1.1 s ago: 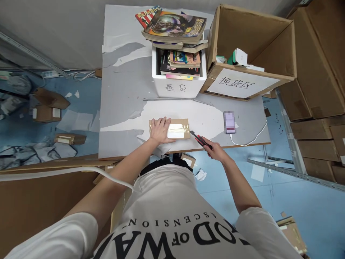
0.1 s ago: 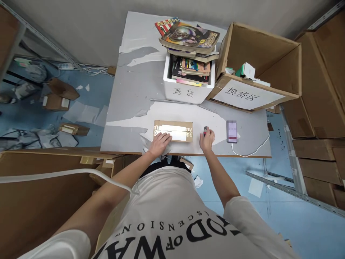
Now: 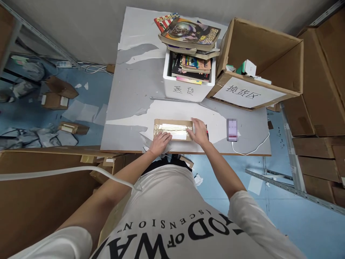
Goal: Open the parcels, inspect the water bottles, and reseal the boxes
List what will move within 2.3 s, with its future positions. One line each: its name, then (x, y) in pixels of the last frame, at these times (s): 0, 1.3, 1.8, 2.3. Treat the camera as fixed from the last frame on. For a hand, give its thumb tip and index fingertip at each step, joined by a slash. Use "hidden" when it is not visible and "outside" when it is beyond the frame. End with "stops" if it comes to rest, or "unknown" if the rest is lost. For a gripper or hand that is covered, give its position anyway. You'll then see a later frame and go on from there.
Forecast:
left hand: (166, 142)/(173, 138) (159, 140)/(160, 121) (154, 138)/(164, 133) unknown
right hand: (190, 130)/(191, 120) (180, 138)/(179, 131) unknown

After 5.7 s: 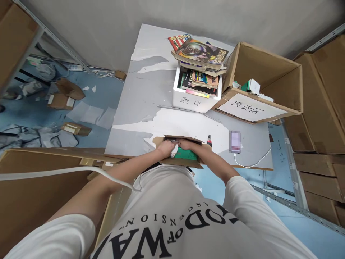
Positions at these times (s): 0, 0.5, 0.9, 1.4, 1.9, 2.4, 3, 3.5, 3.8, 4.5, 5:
small brown cardboard parcel: (181, 151) (182, 147) (180, 142) (180, 142) (180, 142) (182, 143) (177, 118) (179, 113) stops
green and white product box: (185, 153) (185, 153) (185, 153) (185, 153) (170, 143) (182, 141) (211, 117) (192, 147) (193, 147) (191, 153) (194, 154)
crumpled white paper wad: (174, 150) (176, 143) (172, 124) (124, 131) (121, 141) stops
crumpled blue and white paper wad: hidden (181, 141) (185, 124) (138, 132) stops
translucent white packing sheet: hidden hidden (193, 133) (146, 149) (141, 143) (166, 162) stops
left hand: (170, 150)/(175, 145) (171, 143)/(173, 139) (179, 131)/(176, 120) (133, 132)/(127, 129) (153, 149)/(149, 135) (167, 155)/(171, 154) (168, 133)/(171, 133) (175, 136)/(178, 126) (190, 158)/(189, 133) (186, 150)/(196, 144) (195, 151)/(194, 141)

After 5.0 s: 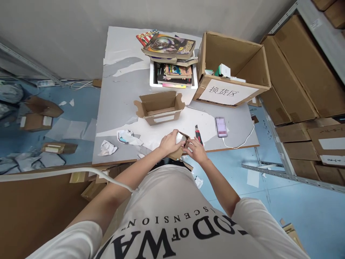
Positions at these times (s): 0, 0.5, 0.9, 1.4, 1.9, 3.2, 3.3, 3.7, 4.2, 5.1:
green and white product box: (180, 143) (181, 145) (180, 143) (181, 140) (179, 133) (182, 142) stops
pink water bottle: hidden hidden hidden (182, 140) (187, 118) (174, 130) (174, 131) (173, 132) (173, 133) (177, 134)
left hand: (181, 140)/(179, 132) (179, 146)/(182, 133) (181, 150)/(182, 136) (181, 147)/(180, 134) (180, 140)/(169, 116) (162, 148)/(169, 140) (167, 153)/(165, 139) (164, 156)/(162, 143) (166, 156)/(168, 143) (162, 144)/(175, 147)
right hand: (184, 149)/(185, 148) (183, 143)/(180, 139) (182, 143)/(178, 141) (185, 141)/(181, 137) (195, 120)/(195, 111) (183, 112)/(180, 105) (180, 113)/(181, 108) (185, 116)/(179, 108) (181, 121)/(182, 107) (192, 122)/(189, 110)

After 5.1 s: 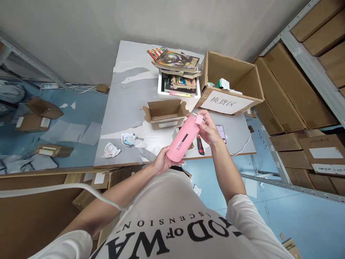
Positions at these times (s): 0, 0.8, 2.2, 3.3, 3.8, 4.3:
green and white product box: (177, 133) (177, 133) (183, 136) (184, 137) (182, 136) (181, 132)
pink water bottle: (184, 137) (194, 127) (183, 132) (184, 133) hidden hidden
left hand: (170, 145)/(182, 149) (171, 134)/(180, 141) (182, 141)/(180, 129) (180, 141)/(180, 132) (178, 140)/(178, 131) (183, 142)/(177, 128)
right hand: (201, 124)/(197, 115) (209, 121)/(213, 110) (181, 136)/(185, 126) (192, 135)/(190, 126) (193, 136)/(190, 127) (183, 134)/(181, 127)

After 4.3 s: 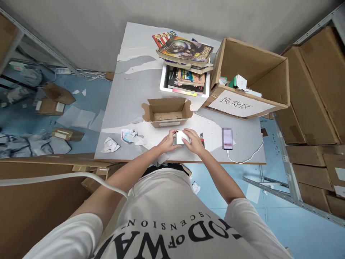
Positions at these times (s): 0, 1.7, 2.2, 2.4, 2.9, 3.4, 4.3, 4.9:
small brown cardboard parcel: (167, 112) (167, 112) (167, 112) (167, 112) (167, 113) (171, 140) (170, 140) (168, 146)
green and white product box: (181, 137) (276, 95) hidden hidden hidden hidden hidden hidden
left hand: (182, 147)/(178, 131) (163, 152)/(161, 147) (159, 152)/(155, 147) (155, 148)/(151, 144) (158, 131)/(152, 124) (155, 146)/(152, 137) (153, 155)/(153, 146) (155, 149)/(151, 142)
right hand: (183, 140)/(182, 131) (274, 94)/(284, 96) (266, 91)/(274, 105) unknown

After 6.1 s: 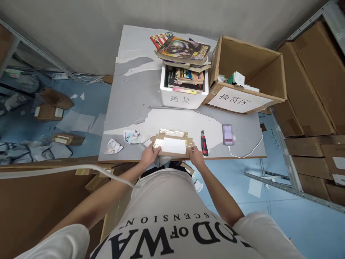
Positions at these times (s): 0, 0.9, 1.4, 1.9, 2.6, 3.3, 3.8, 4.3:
small brown cardboard parcel: (173, 145) (171, 134) (168, 135) (174, 135) (177, 136) (176, 138) (175, 138) hidden
red and black utility knife: (204, 143) (178, 135) (173, 134) (202, 138) (210, 141) stops
crumpled white paper wad: (114, 147) (114, 147) (114, 147) (114, 147) (114, 147) (114, 147) (123, 139) (123, 142)
crumpled blue and white paper wad: (132, 136) (132, 136) (132, 136) (132, 136) (132, 136) (132, 136) (133, 136) (118, 139)
translucent white packing sheet: (162, 160) (162, 160) (162, 160) (162, 160) (162, 160) (162, 160) (162, 160) (145, 149)
left hand: (160, 148)/(156, 144) (166, 146)/(170, 141) (165, 146)/(170, 141) (165, 145)/(170, 141) (166, 149)/(169, 142) (128, 146)/(103, 150) (140, 137)/(128, 136) (129, 136)/(126, 135)
right hand: (188, 149)/(190, 151) (183, 140)/(177, 131) (183, 137)/(169, 133) (217, 142)/(199, 137) (210, 148)/(213, 141) (186, 144)/(195, 132) (186, 143)/(195, 132) unknown

